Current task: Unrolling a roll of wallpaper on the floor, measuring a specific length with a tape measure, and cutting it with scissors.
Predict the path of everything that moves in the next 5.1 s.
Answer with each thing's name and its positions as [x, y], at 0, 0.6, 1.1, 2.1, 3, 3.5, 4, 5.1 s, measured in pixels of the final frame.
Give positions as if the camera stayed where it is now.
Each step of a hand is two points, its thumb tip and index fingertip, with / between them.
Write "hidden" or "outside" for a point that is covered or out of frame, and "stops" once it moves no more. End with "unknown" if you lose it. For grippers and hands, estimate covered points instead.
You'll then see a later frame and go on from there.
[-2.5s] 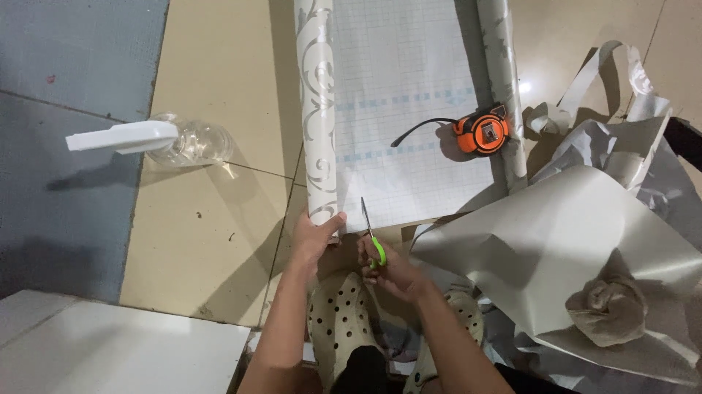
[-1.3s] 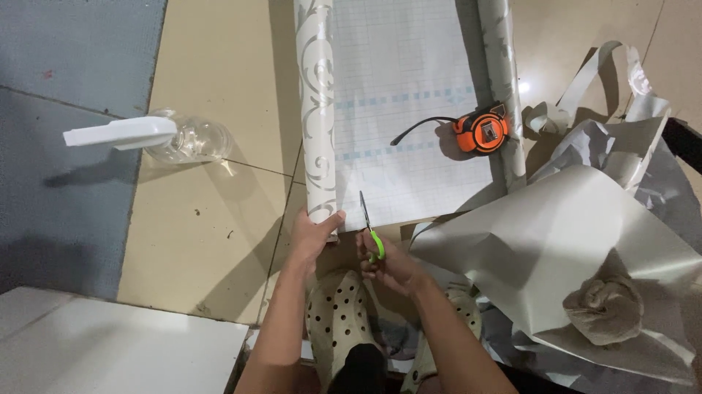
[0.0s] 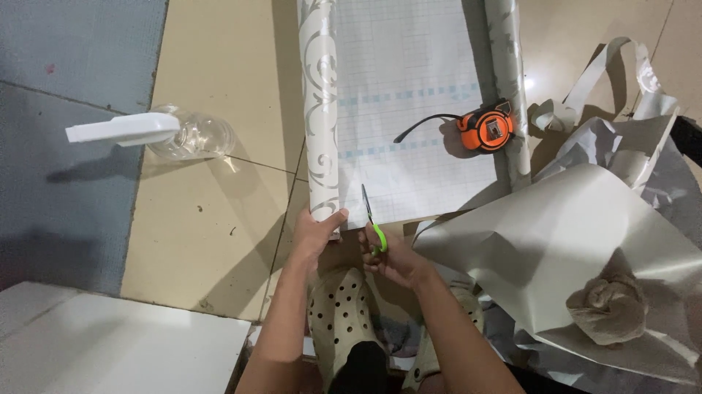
green-handled scissors: [373, 222] [372, 221] [372, 218] [373, 217] [374, 206] [375, 204] stops
silver patterned wallpaper roll: [320, 109] [321, 110] [321, 109] [322, 111] [324, 91] stops
right hand: [366, 219]/[363, 239] [366, 219]/[363, 238] [367, 216]/[363, 235] [367, 213]/[364, 232] [369, 205]/[371, 228] [372, 203]/[367, 221] [370, 203]/[370, 223] [367, 198]/[368, 220]

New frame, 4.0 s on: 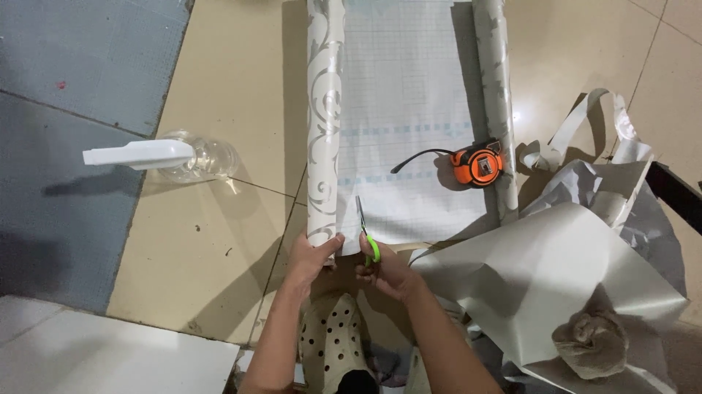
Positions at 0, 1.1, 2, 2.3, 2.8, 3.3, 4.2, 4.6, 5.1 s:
green-handled scissors: [366, 233] [366, 229] [366, 225] [366, 226] [365, 222] stops
right hand: [362, 231]/[360, 250] [359, 227]/[359, 248] [357, 223]/[352, 241] [357, 222]/[351, 241] [355, 219]/[356, 238] [356, 220]/[362, 241] [355, 216]/[352, 235] [356, 217]/[351, 235] [356, 217]/[347, 230]

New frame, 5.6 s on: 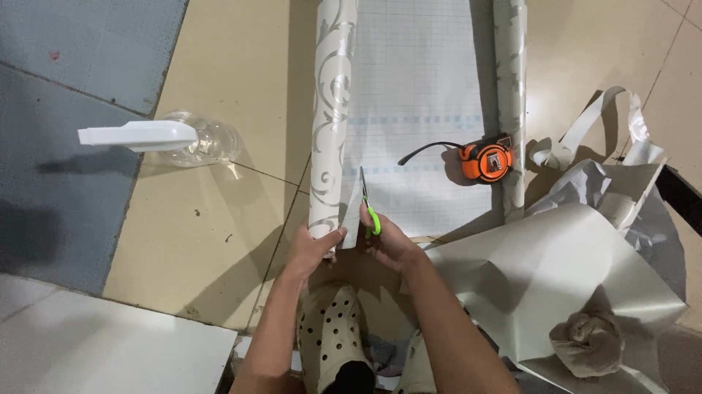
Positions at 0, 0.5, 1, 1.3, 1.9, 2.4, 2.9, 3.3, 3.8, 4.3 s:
green-handled scissors: [369, 205] [367, 205] [368, 198] [367, 199] [366, 200] [365, 197] [364, 196] [365, 192] [364, 190] [363, 186]
right hand: [362, 202]/[354, 216] [361, 203]/[353, 220] [358, 194]/[351, 212] [361, 193]/[355, 215] [358, 193]/[355, 217] [356, 194]/[349, 212] [356, 190]/[352, 214] [355, 185]/[358, 212] [354, 182]/[361, 209] [351, 176]/[351, 202]

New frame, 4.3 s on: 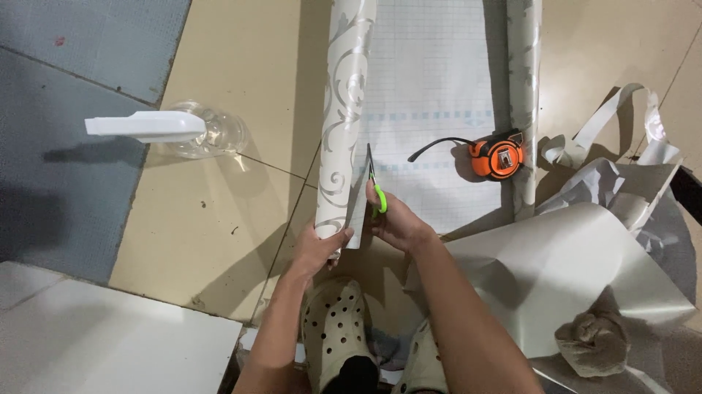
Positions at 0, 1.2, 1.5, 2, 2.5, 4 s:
green-handled scissors: [375, 183] [372, 175] [373, 171] stops
silver patterned wallpaper roll: [341, 112] [340, 113] [340, 114] [337, 112] [334, 115] [310, 107]
left hand: [352, 232]/[338, 229] [355, 234]/[341, 230] [354, 234]/[342, 232] [355, 230]/[341, 227] [342, 202]/[332, 163] [328, 177]/[323, 136]
right hand: [364, 172]/[362, 198] [363, 171]/[357, 191] [361, 165]/[354, 184] [361, 170]/[357, 189] [355, 167]/[357, 193] [365, 165]/[368, 192]

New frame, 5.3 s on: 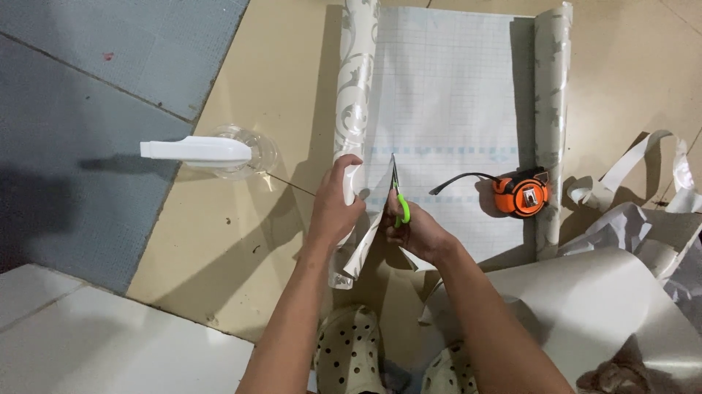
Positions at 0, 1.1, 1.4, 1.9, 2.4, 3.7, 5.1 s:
green-handled scissors: [398, 193] [397, 186] [398, 181] [398, 180] [397, 180] [398, 175] [399, 169]
right hand: [392, 184]/[394, 213] [392, 176]/[393, 207] [393, 173]/[398, 205] [392, 172]/[398, 203] [391, 172]/[396, 202] [388, 168]/[391, 195] [389, 158]/[383, 188]

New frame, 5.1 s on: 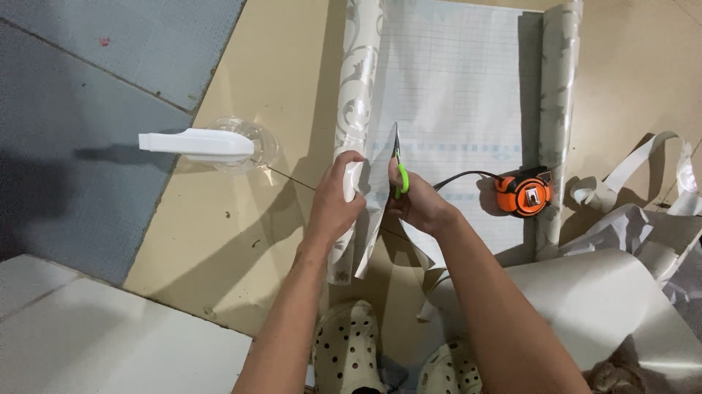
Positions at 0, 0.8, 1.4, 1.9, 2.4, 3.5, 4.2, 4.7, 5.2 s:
green-handled scissors: [399, 163] [400, 155] [404, 146] [404, 145] [405, 138] [407, 132] [406, 125] [411, 116] [410, 116]
right hand: [389, 152]/[383, 182] [387, 145]/[391, 177] [391, 142]/[399, 169] [389, 142]/[396, 168] [394, 136]/[402, 160] [392, 141]/[399, 151] [392, 137]/[401, 145] [399, 117]/[401, 138] [396, 118]/[401, 139]

